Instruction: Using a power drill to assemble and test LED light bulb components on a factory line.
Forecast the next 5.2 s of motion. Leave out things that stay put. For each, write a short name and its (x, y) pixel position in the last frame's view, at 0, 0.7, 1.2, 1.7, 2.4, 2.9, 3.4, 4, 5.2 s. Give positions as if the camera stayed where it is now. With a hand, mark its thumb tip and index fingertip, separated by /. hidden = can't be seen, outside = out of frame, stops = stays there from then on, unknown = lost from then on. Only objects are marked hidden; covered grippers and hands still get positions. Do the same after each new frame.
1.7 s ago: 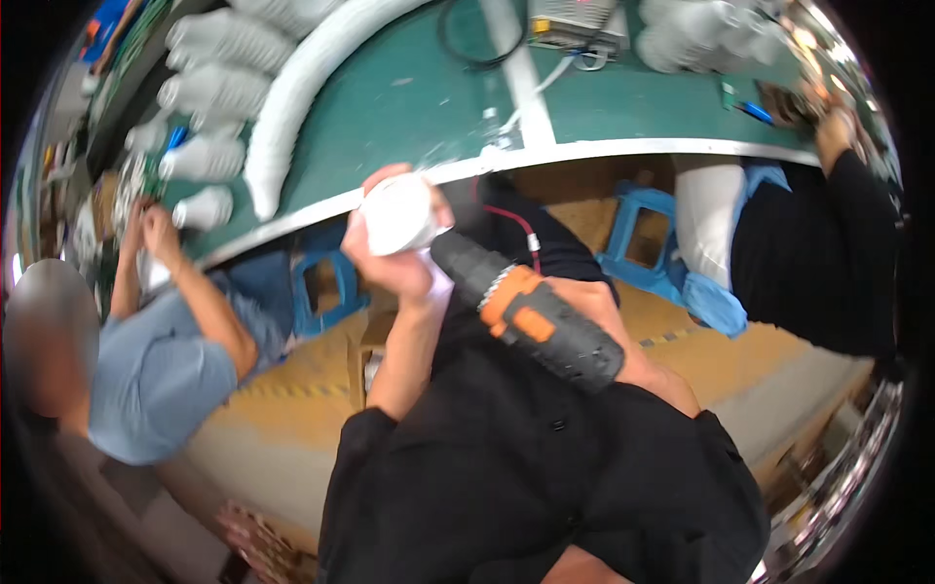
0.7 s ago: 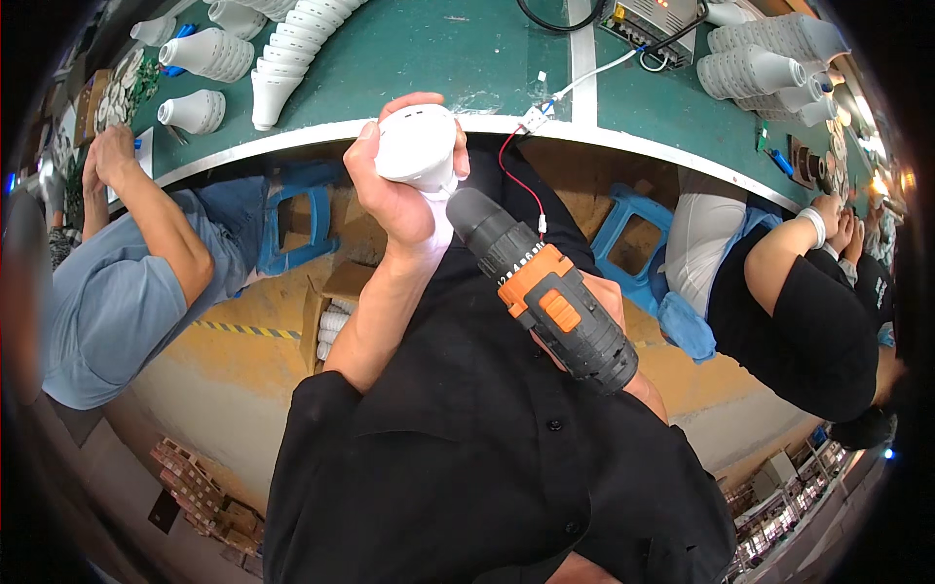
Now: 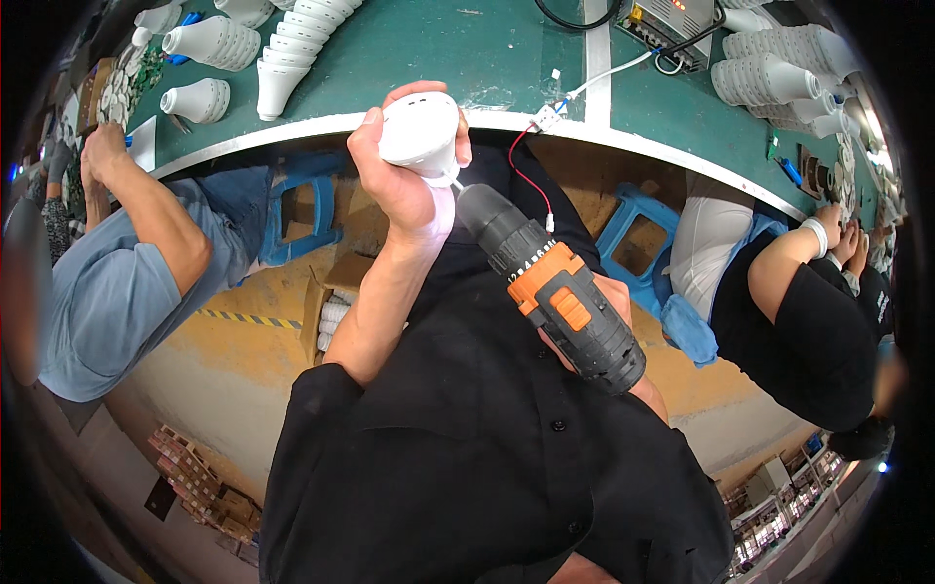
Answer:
orange and black power drill: (555, 289) (602, 285) (604, 268) (527, 273) (513, 275) (546, 264) (539, 255) (527, 232) (544, 308)
white plastic bulb housing: (419, 134) (393, 138) (149, 120) hidden hidden hidden hidden hidden (166, 112)
white plastic bulb housing: (275, 92) (275, 92) (275, 92) (275, 92) (275, 92) hidden hidden hidden (372, 198)
left hand: (370, 113)/(445, 84) (340, 110)/(413, 83) (189, 123)/(156, 88) (207, 31)/(210, 4) (175, 114)/(141, 81) (304, 92)/(239, 74) (276, 87)/(228, 62) (265, 115)/(238, 102) (314, 171)/(387, 139)
right hand: (542, 318)/(545, 282) (571, 313)/(578, 291) (571, 304)/(567, 280) (536, 309)/(549, 292) (526, 315)/(539, 296) (551, 305)/(564, 288) (528, 282)/(534, 247) (536, 260)/(535, 241) (543, 336)/(545, 306)

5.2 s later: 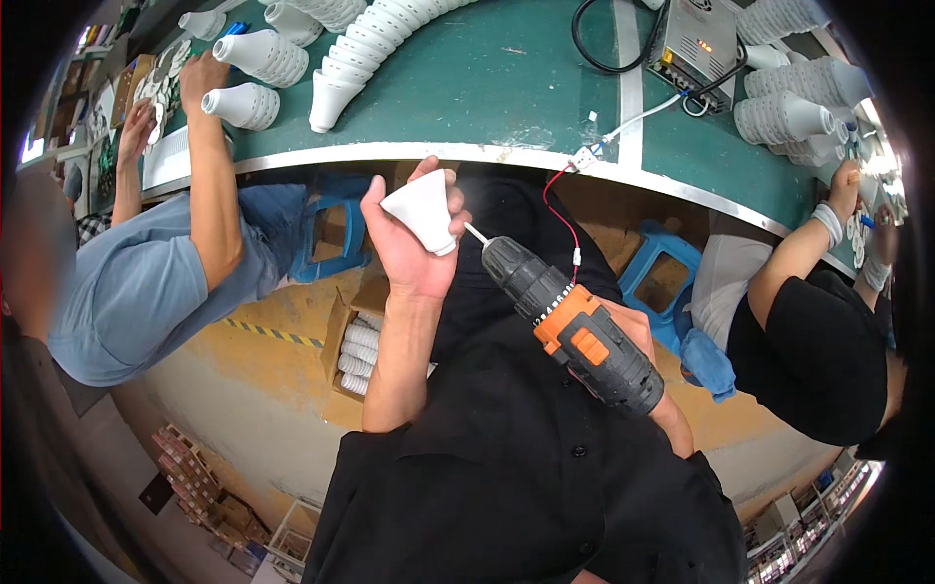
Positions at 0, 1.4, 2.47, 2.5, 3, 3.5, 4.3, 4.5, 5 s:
white plastic bulb housing: (422, 210) (457, 187) (453, 189) (454, 190) (453, 189) (452, 191) (450, 197) stops
left hand: (369, 180)/(438, 158) (402, 168)/(466, 141) (392, 176)/(463, 142) (392, 176)/(463, 142) (393, 176)/(461, 144) (397, 180)/(460, 147) (396, 187)/(460, 150) (398, 190)/(460, 152) (400, 195)/(463, 156)

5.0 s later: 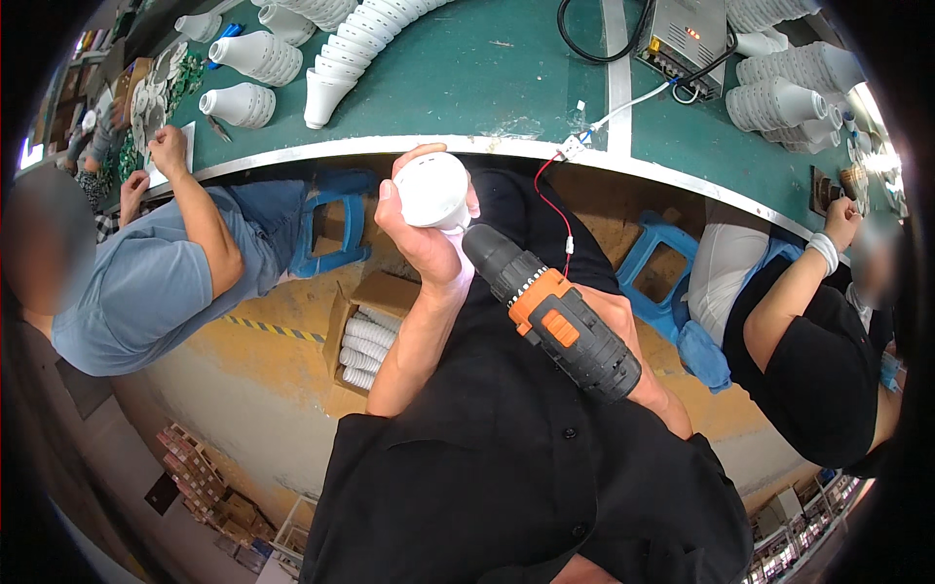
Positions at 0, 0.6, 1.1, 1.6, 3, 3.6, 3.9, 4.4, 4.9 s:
orange and black power drill: (549, 310) (553, 309) (558, 307) (562, 308) (599, 286) (609, 266) (592, 271) (578, 267) (578, 274)
white plastic bulb housing: (434, 191) (440, 200) (438, 199) (430, 196) (433, 202) (402, 232) (312, 212) (211, 104) (221, 107)
left hand: (382, 186)/(444, 147) (390, 193)/(452, 154) (387, 191)/(447, 152) (379, 186)/(441, 150) (382, 182)/(443, 156) (431, 242)/(395, 181) (340, 239)/(310, 158) (229, 126)/(204, 105) (296, 98)/(256, 71)
right hand: (552, 335)/(562, 314) (552, 336)/(562, 314) (553, 333)/(557, 310) (555, 337)/(560, 315) (580, 318)/(581, 302) (587, 302)/(583, 286) (575, 308)/(567, 290) (562, 303)/(554, 286) (571, 301)/(573, 277)

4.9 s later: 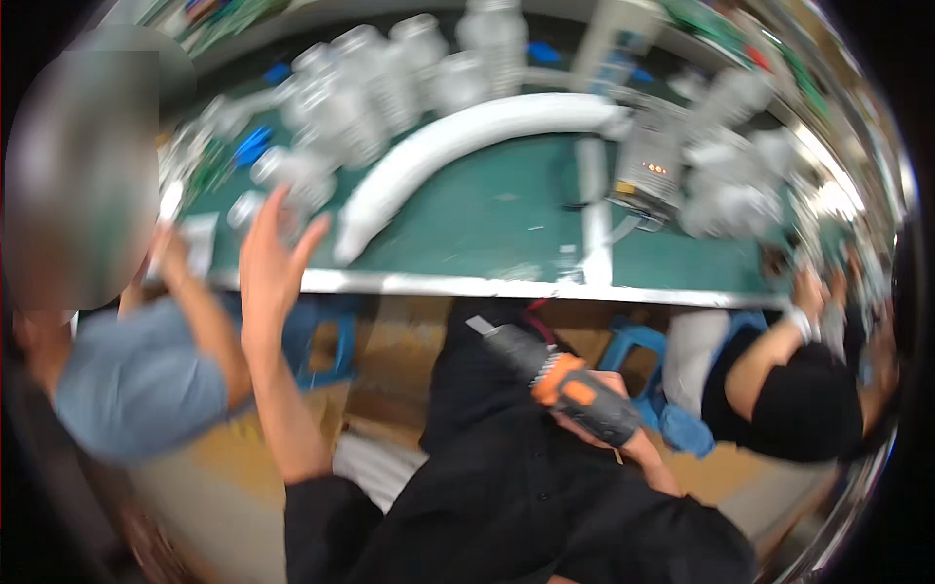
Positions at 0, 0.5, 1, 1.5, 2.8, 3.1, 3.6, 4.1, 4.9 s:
orange and black power drill: (567, 385) (532, 392) (539, 379) (541, 389) (554, 401) (559, 399) (559, 401) (554, 399) (554, 394)
white plastic bulb housing: (250, 220) (267, 230) stops
white plastic bulb housing: (352, 238) (350, 231) (347, 234) (310, 289) (434, 332) (427, 322) (433, 327) (437, 324) (441, 325)
left hand: (324, 227)/(287, 190) (357, 234)/(329, 200) (358, 243)/(321, 205) (332, 290)/(289, 265) (379, 305)/(441, 280) (376, 310)/(437, 283) (383, 309)/(442, 286) (393, 308)/(446, 292) (389, 316)/(449, 292)
right hand: (562, 408)/(564, 388) (543, 422)/(547, 401) (550, 413)/(555, 393) (555, 419)/(558, 398) (562, 425)/(558, 400) (563, 427)/(563, 405) (564, 425)/(561, 400) stops

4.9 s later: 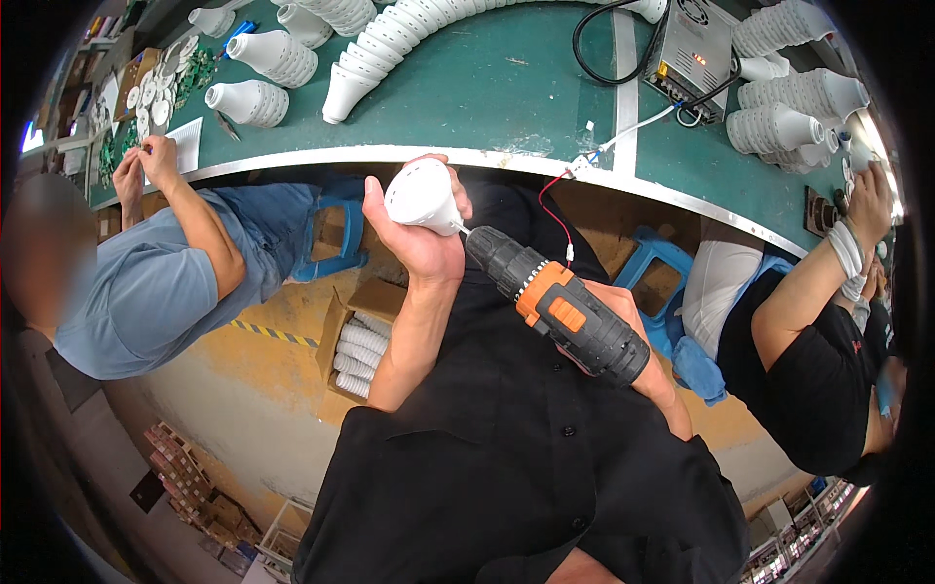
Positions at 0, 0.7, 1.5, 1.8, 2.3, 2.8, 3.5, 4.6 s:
orange and black power drill: (555, 301) (555, 320) (563, 317) (564, 309) (563, 313) (557, 315) stops
white plastic bulb housing: (424, 197) (428, 199) (437, 206) (437, 201) (442, 205) (432, 203) (433, 203) (446, 207)
left hand: (364, 185)/(440, 161) (372, 186)/(450, 161) (382, 189)/(455, 172) (386, 187)/(457, 170) (389, 187)/(459, 172) (381, 188)/(451, 168) (384, 186)/(458, 168) (397, 185)/(472, 172)
right hand: (559, 336)/(563, 306) (555, 345)/(560, 323) (551, 337)/(555, 324) (557, 328)/(563, 320) (553, 331)/(560, 324) (554, 339)/(558, 321) (552, 337)/(556, 317) (551, 335)/(554, 313)

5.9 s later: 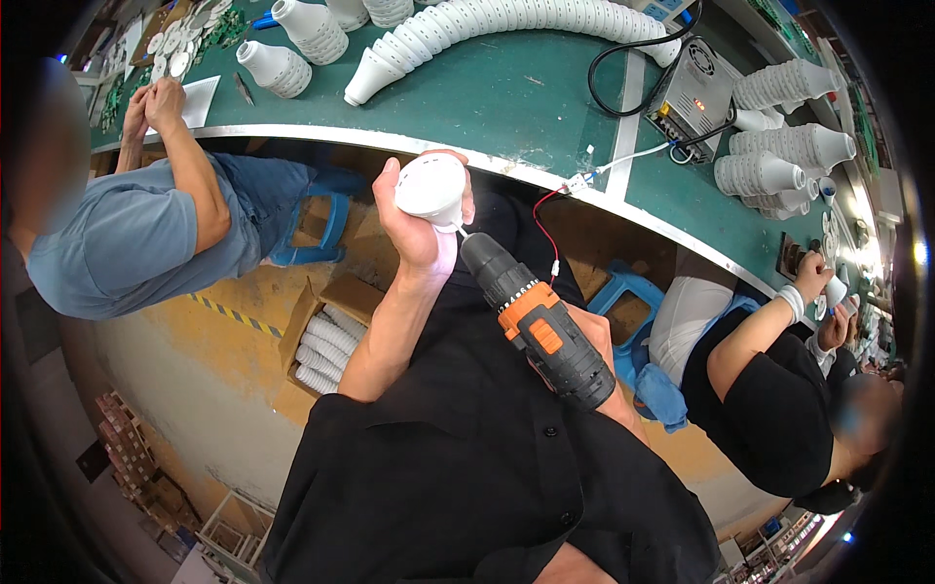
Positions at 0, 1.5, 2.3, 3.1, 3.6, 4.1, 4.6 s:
orange and black power drill: (535, 320) (591, 278) (564, 278) (572, 282) (565, 293) (564, 293) (547, 309)
white plastic bulb housing: (431, 190) (268, 124) outside outside outside outside hidden
white plastic bulb housing: (367, 80) (367, 80) (367, 80) (367, 80) (367, 83) (357, 175) (415, 193)
left hand: (390, 163)/(462, 161) (290, 128)/(247, 82) outside (386, 37)/(362, 3) (390, 90)/(366, 51) (317, 135)/(385, 130) (379, 161)/(434, 149)
right hand: (533, 343)/(533, 314) (570, 309)/(573, 297) (549, 302)/(546, 287) (551, 314)/(559, 299) (549, 323)/(557, 308) (553, 324)/(560, 302) (543, 338)/(551, 315)

